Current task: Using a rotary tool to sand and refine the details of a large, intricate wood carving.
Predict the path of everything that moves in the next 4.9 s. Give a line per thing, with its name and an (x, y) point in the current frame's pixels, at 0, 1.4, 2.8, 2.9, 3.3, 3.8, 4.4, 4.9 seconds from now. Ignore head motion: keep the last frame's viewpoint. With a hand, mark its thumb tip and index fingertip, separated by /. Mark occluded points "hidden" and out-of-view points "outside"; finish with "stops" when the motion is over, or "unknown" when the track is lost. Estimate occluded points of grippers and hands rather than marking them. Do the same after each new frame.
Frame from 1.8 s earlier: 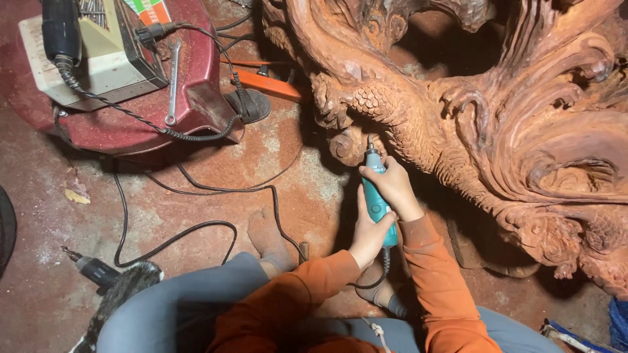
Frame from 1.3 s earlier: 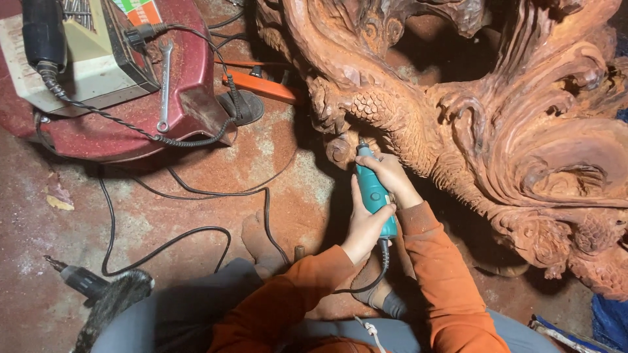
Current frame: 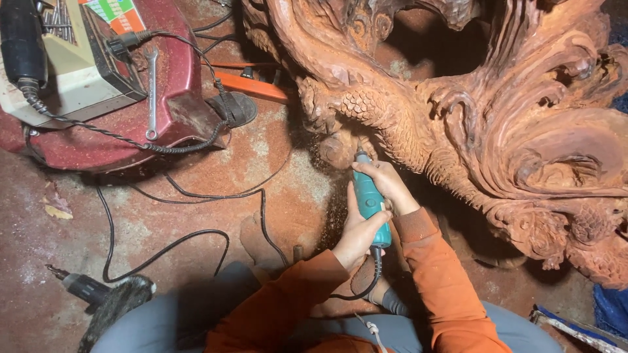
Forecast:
teal corded rotary tool: (370, 200) (331, 206) (328, 204) (328, 205) (331, 201) (326, 206) (341, 207) (334, 211)
left hand: (387, 209)/(350, 185) (349, 220)/(328, 180) (352, 218)/(327, 177) (351, 223)/(326, 180) (354, 219)/(332, 174) (347, 227)/(331, 176) (360, 226)/(337, 178) (346, 231)/(323, 189)
right hand: (356, 166)/(365, 175) (343, 158)/(335, 171) (342, 157)/(334, 170) (342, 158)/(334, 172) (344, 157)/(338, 170) (344, 160)/(335, 175) (352, 163)/(344, 178) (343, 164)/(335, 179)

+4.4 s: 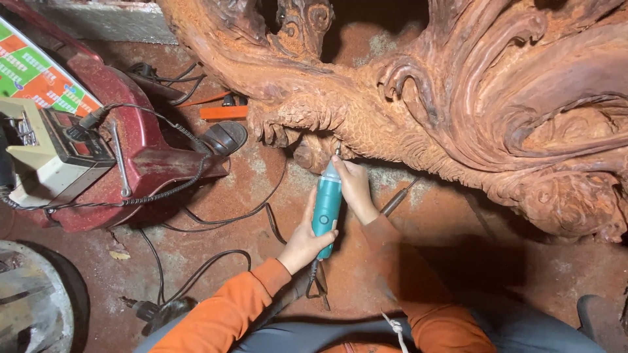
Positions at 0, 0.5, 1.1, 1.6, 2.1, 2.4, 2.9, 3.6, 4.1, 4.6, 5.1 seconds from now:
teal corded rotary tool: (327, 209) (324, 213) (328, 209) (342, 215) (385, 211) (389, 207) (388, 203) (389, 205) stops
left hand: (342, 229)/(315, 180) (337, 233)/(310, 192) (341, 230)/(316, 180) (359, 234)/(327, 188) (402, 223)/(368, 196) (405, 221)/(372, 195) (407, 219)/(374, 194) (409, 220)/(374, 193) (415, 222)/(380, 195) stops
right hand: (333, 158)/(330, 176) (323, 163)/(321, 179) (334, 158)/(329, 173) (338, 162)/(333, 175) (355, 162)/(367, 168) (361, 159)/(376, 171) (359, 157)/(379, 173) (359, 160)/(371, 168) (361, 161)/(376, 166) (358, 162)/(372, 168) (357, 159)/(370, 167)

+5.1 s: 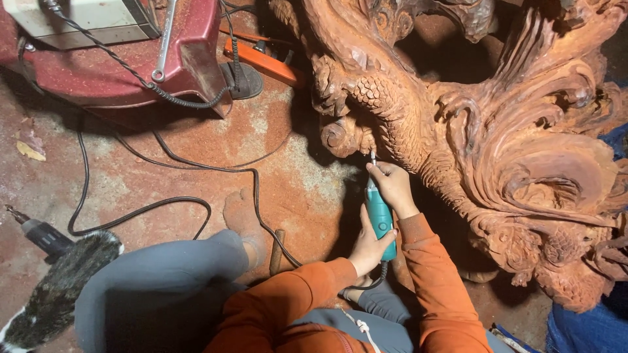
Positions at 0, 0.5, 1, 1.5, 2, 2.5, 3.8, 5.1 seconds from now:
teal corded rotary tool: (379, 216) (377, 215) (374, 213) (370, 213) (374, 211) (318, 200) (331, 185) (326, 194)
left hand: (396, 232)/(365, 205) (393, 232)/(363, 204) (389, 230)/(360, 204) (384, 229)/(355, 202) (393, 225)/(365, 192) (334, 210)/(328, 169) (362, 187)/(354, 154) (342, 208)/(338, 168)
right hand: (367, 165)/(370, 177) (366, 166)/(368, 174) (364, 165)/(366, 176) (361, 162)/(362, 174) (377, 156)/(371, 170) (349, 159)/(330, 154) (356, 155)/(344, 151) (351, 160)/(329, 154)

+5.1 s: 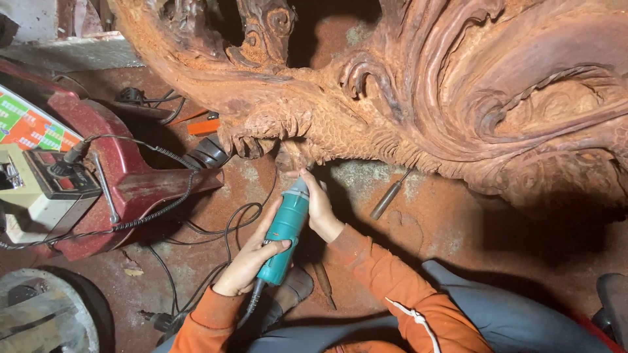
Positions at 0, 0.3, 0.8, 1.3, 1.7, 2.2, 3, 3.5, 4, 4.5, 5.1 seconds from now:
teal corded rotary tool: (286, 227) (292, 225) (295, 223) (291, 224) (287, 224) (272, 211) (275, 223) (288, 223) (303, 227) (348, 216) (333, 203)
left hand: (285, 247)/(282, 199) (298, 235)/(288, 193) (300, 232)/(288, 192) (292, 238)/(287, 193) (291, 236)/(283, 193) (279, 225)/(281, 179) (283, 238)/(279, 191) (293, 239)/(290, 194) (318, 249)/(302, 200) (364, 232)/(334, 199) (344, 227)/(326, 195)
right hand: (305, 172)/(286, 178) (311, 168)/(294, 170) (312, 168)/(294, 174) (310, 168)/(292, 178) (309, 168)/(291, 174) (303, 161)/(302, 156) (301, 170)/(289, 170) (312, 172)/(291, 174) (318, 175)/(301, 179) (335, 175)/(336, 179) (330, 173)/(335, 172)

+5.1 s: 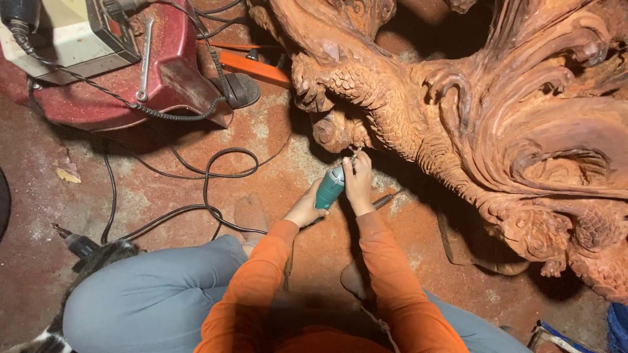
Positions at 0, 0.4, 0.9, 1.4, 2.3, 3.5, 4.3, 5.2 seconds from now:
teal corded rotary tool: (331, 187) (331, 184) (342, 198) (360, 201) (366, 201) (359, 201) (348, 198) (346, 194)
left hand: (330, 212)/(326, 178) (326, 210)/(325, 176) (348, 220)/(338, 186) (372, 220)/(356, 195) (379, 220)/(359, 197) (371, 222)/(356, 196) (353, 219)/(343, 191) (349, 213)/(341, 186)
right hand: (345, 159)/(344, 162) (348, 157)/(345, 160) (352, 158)/(353, 163) (356, 156)/(360, 167) (357, 156)/(364, 169) (355, 159)/(360, 168) (351, 160)/(354, 167) (353, 159)/(349, 158)

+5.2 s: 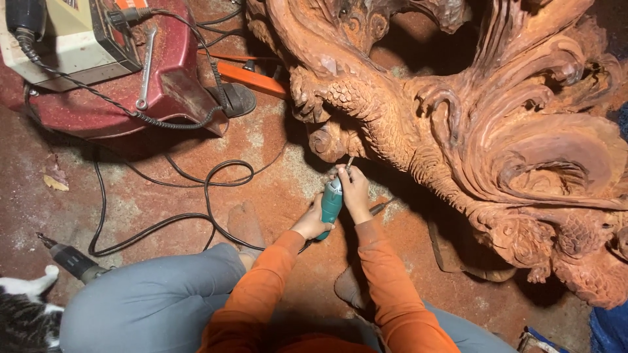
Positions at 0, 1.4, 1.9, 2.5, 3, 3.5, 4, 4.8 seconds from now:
teal corded rotary tool: (332, 204) (377, 219) (403, 213) (416, 201) (409, 202) (412, 201) (414, 200) (405, 202)
left hand: (334, 222)/(326, 196) (394, 239)/(378, 211) (427, 231)/(417, 210) (432, 218)/(426, 195) (437, 209)/(431, 192) (443, 209)/(438, 201) (438, 207)/(435, 204) (427, 211)/(425, 206)
right hand: (339, 169)/(335, 169) (364, 174)/(372, 177) (376, 172)/(390, 177) (371, 162)/(391, 165) stops

